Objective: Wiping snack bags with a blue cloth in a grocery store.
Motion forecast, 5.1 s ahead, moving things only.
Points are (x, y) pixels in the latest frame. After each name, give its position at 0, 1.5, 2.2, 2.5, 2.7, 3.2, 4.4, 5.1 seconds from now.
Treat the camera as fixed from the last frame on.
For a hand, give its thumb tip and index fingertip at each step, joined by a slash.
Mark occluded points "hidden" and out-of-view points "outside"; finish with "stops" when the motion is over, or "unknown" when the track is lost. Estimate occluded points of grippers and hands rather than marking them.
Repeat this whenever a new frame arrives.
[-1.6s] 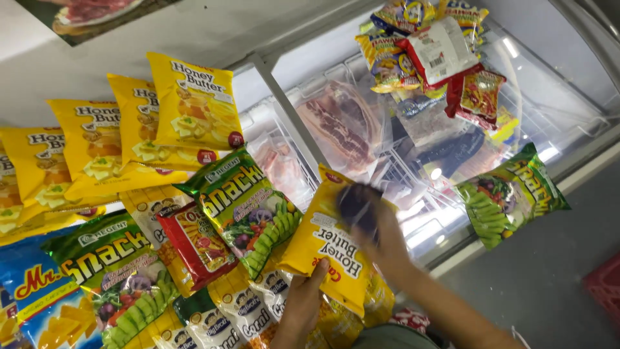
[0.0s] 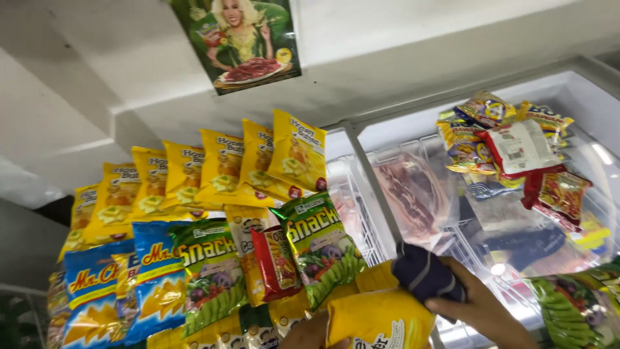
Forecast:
yellow Honey Butter chip bag: hidden (341, 138) (329, 137) (338, 139) (317, 136) stops
green Regent Snacku bag: (579, 312) (579, 312) (579, 312) (579, 312) (579, 312) (619, 301) (353, 295) (336, 278)
dark blue striped cloth: (428, 276) (398, 147) (360, 152) (404, 160) (509, 196) outside (349, 326) (343, 308)
right hand: (431, 305)/(429, 265) (390, 163)/(407, 143) (358, 168)/(370, 151) (401, 176)/(414, 157) (497, 218)/(524, 197) outside (356, 345)/(355, 294) (351, 323)/(352, 296)

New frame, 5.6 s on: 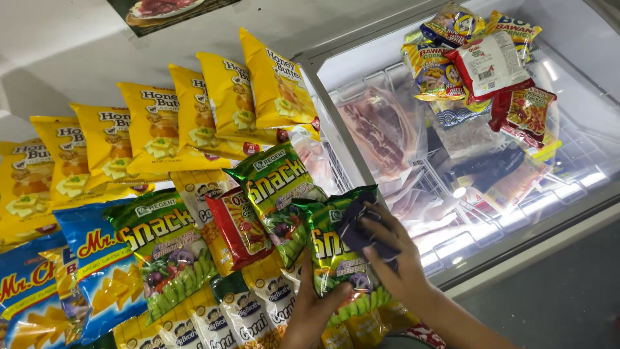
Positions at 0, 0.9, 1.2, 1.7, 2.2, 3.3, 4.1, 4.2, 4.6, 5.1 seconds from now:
green Regent Snacku bag: (344, 257) (358, 267) (355, 263) (338, 251) (352, 254) (340, 258) (342, 263) (346, 271) (354, 272) (347, 252)
dark blue striped cloth: (368, 231) (377, 225) (377, 223) (353, 273) (361, 240) (348, 287) (338, 299) (376, 236) (360, 224) (354, 217)
left hand: (346, 289)/(315, 244) (350, 296)/(316, 266) (348, 294)/(323, 261) (332, 292)/(313, 269) (311, 269)/(306, 262) (332, 300)/(312, 257) (351, 306)/(316, 254) (352, 310)/(320, 257) (313, 277)/(314, 264) (306, 257)/(306, 243)
right hand: (360, 261)/(354, 231) (367, 267)/(366, 235) (371, 269)/(368, 234) (361, 288)/(349, 259) (360, 277)/(354, 247) (364, 308)/(343, 280) (354, 319)/(338, 293) (357, 273)/(367, 242) (355, 257)/(352, 224) (354, 255)/(348, 225)

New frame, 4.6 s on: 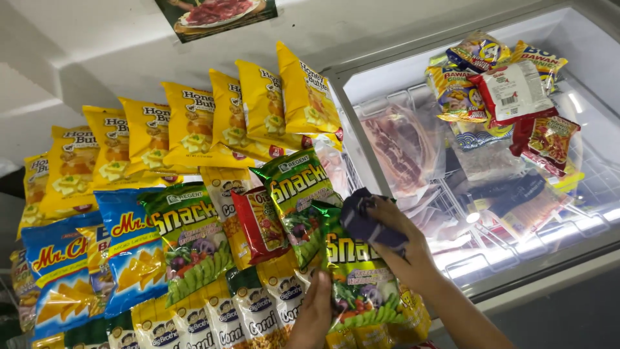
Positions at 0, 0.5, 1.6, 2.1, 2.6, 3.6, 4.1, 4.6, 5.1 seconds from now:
green Regent Snacku bag: (360, 267) (357, 247) (332, 229) (341, 234) (349, 240) (355, 257) (342, 254) (356, 258) (363, 266)
dark blue striped cloth: (371, 221) (365, 213) (343, 260) (348, 256) (403, 222) (350, 292) (352, 289) (396, 230) (380, 220)
left hand: (321, 270)/(322, 260) (316, 250)/(316, 239) (296, 239)/(297, 221) (309, 253)/(304, 231) (309, 249)/(304, 232) (329, 299)/(340, 283) (340, 321)/(330, 305) (336, 320)/(327, 309) (344, 322)/(335, 287)
right hand: (363, 253)/(363, 220) (362, 250)/(359, 221) (336, 290)/(337, 255) (339, 284)/(344, 249) (402, 242)/(382, 236) (359, 306)/(346, 279) (351, 301)/(342, 282) (375, 261)/(380, 233) (376, 249)/(369, 242)

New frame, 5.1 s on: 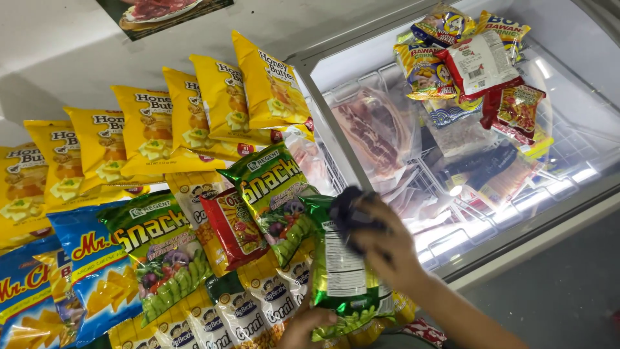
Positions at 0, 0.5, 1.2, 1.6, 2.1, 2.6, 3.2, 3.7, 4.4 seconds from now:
green Regent Snacku bag: (347, 264) (329, 254) (342, 264) (339, 262) (336, 277) (331, 267) (331, 264) (308, 234) (324, 260)
dark blue striped cloth: (356, 219) (321, 276) (329, 248) (319, 282) (328, 232) (314, 290) (352, 228) (314, 288) (366, 206)
left hand: (332, 323)/(321, 288) (312, 327)/(298, 297) (333, 325)/(326, 266) (334, 318)/(333, 279) (327, 335)/(315, 265) (324, 337)/(313, 274) (310, 321)/(306, 301) (282, 280)/(294, 275) (325, 321)/(302, 277)
right hand: (355, 250)/(347, 243) (328, 299)/(317, 287) (337, 277)/(320, 269) (333, 295)/(314, 293) (329, 277)/(310, 271) (331, 321)/(311, 316) (347, 260)/(349, 252) (329, 317)/(317, 313) (362, 235)/(362, 206)

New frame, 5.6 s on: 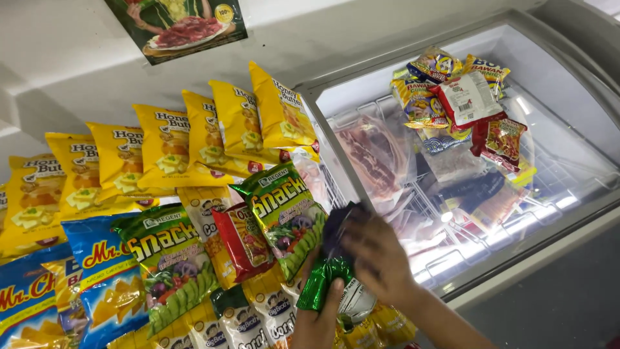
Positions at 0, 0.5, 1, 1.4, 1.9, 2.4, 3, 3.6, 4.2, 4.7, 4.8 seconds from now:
green Regent Snacku bag: (337, 276) (337, 272) (329, 252) (327, 263) (333, 254) (314, 260) (309, 254) (344, 200) (328, 250) (331, 255) (339, 271)
dark blue striped cloth: (346, 233) (351, 239) (318, 266) (315, 256) (311, 274) (357, 238) (345, 244) (413, 232) (349, 282) (326, 272) (353, 222)
left hand: (339, 285)/(321, 256) (335, 283)/(316, 252) (307, 283)/(296, 266) (307, 284)/(315, 274) (310, 283)/(316, 267) (279, 275)/(307, 257) (273, 262)/(303, 258) (340, 280)/(298, 239) (334, 292)/(299, 261) (320, 293)/(307, 262) (330, 300)/(302, 263)
right hand: (345, 267)/(334, 245) (355, 272)/(345, 250) (329, 303)/(315, 282) (329, 281)/(316, 259) (327, 301)/(311, 284) (359, 275)/(352, 251) (348, 274)/(342, 250) (390, 258)/(414, 222) (343, 302)/(334, 278) (342, 300)/(326, 281) (353, 256)/(345, 236)

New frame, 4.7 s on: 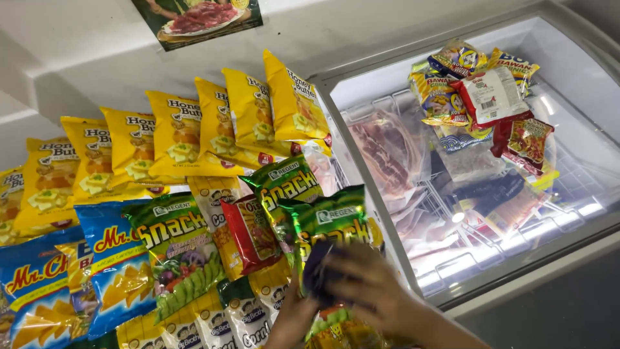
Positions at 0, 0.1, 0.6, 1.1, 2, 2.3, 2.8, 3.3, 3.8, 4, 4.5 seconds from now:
green Regent Snacku bag: (334, 254) (342, 271) (336, 284) (328, 282) (331, 263) (329, 260) (333, 274) (316, 259) (319, 271) (316, 250) (308, 233)
dark blue striped cloth: (327, 273) (357, 224) (358, 213) (338, 240) (321, 286) (324, 259) (342, 228) (325, 263) (381, 213) (321, 270) (347, 233)
left hand: (321, 291)/(309, 260) (331, 299)/(304, 261) (307, 311)/(312, 300) (302, 311)/(308, 308) (337, 306)/(312, 257) (335, 308)/(323, 263) (334, 305)/(316, 261) (319, 301)/(311, 273) (321, 311)/(307, 274) (316, 290)/(313, 273) (295, 264)/(310, 265)
right hand: (343, 302)/(328, 283) (356, 258)/(349, 237) (356, 251)/(351, 231) (346, 282)/(336, 265) (336, 318)/(317, 296) (335, 290)/(317, 270) (344, 263)/(338, 242) (335, 296)/(321, 276) (367, 236)/(369, 213) (330, 303)/(315, 279) (346, 272)/(339, 246)

